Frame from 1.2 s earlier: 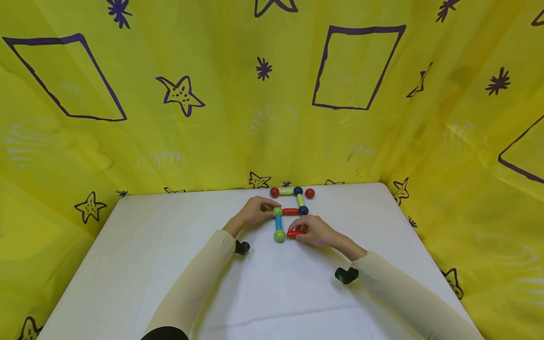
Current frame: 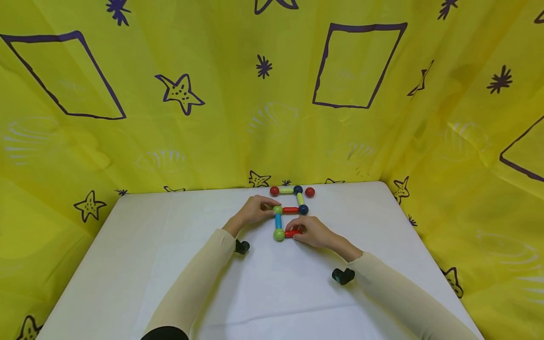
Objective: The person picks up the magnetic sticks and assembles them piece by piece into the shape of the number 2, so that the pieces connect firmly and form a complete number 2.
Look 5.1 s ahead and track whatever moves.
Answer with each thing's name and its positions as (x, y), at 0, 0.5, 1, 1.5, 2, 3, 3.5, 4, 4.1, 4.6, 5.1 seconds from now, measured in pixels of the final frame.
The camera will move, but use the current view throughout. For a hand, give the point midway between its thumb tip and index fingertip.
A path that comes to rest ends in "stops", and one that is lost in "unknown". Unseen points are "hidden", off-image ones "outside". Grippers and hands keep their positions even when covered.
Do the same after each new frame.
right hand: (293, 235) (295, 233) (309, 218) (322, 205) (320, 193) (314, 192) (314, 193) (316, 192) (316, 192) (314, 192) (316, 201)

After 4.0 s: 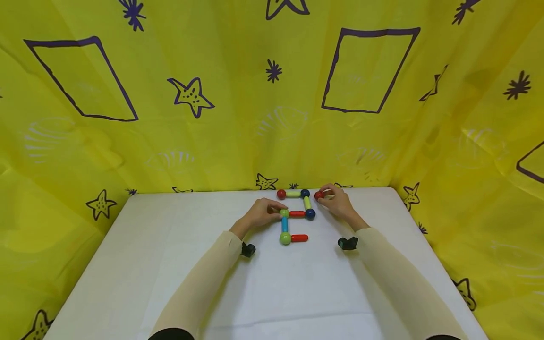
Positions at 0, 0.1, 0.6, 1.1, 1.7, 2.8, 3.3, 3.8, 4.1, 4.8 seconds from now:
red magnetic ball: (319, 196) (319, 197) (317, 195) (319, 203) (322, 220) (318, 234) stops
right hand: (323, 196) (323, 196) (321, 195) (323, 205) (325, 222) (321, 237) stops

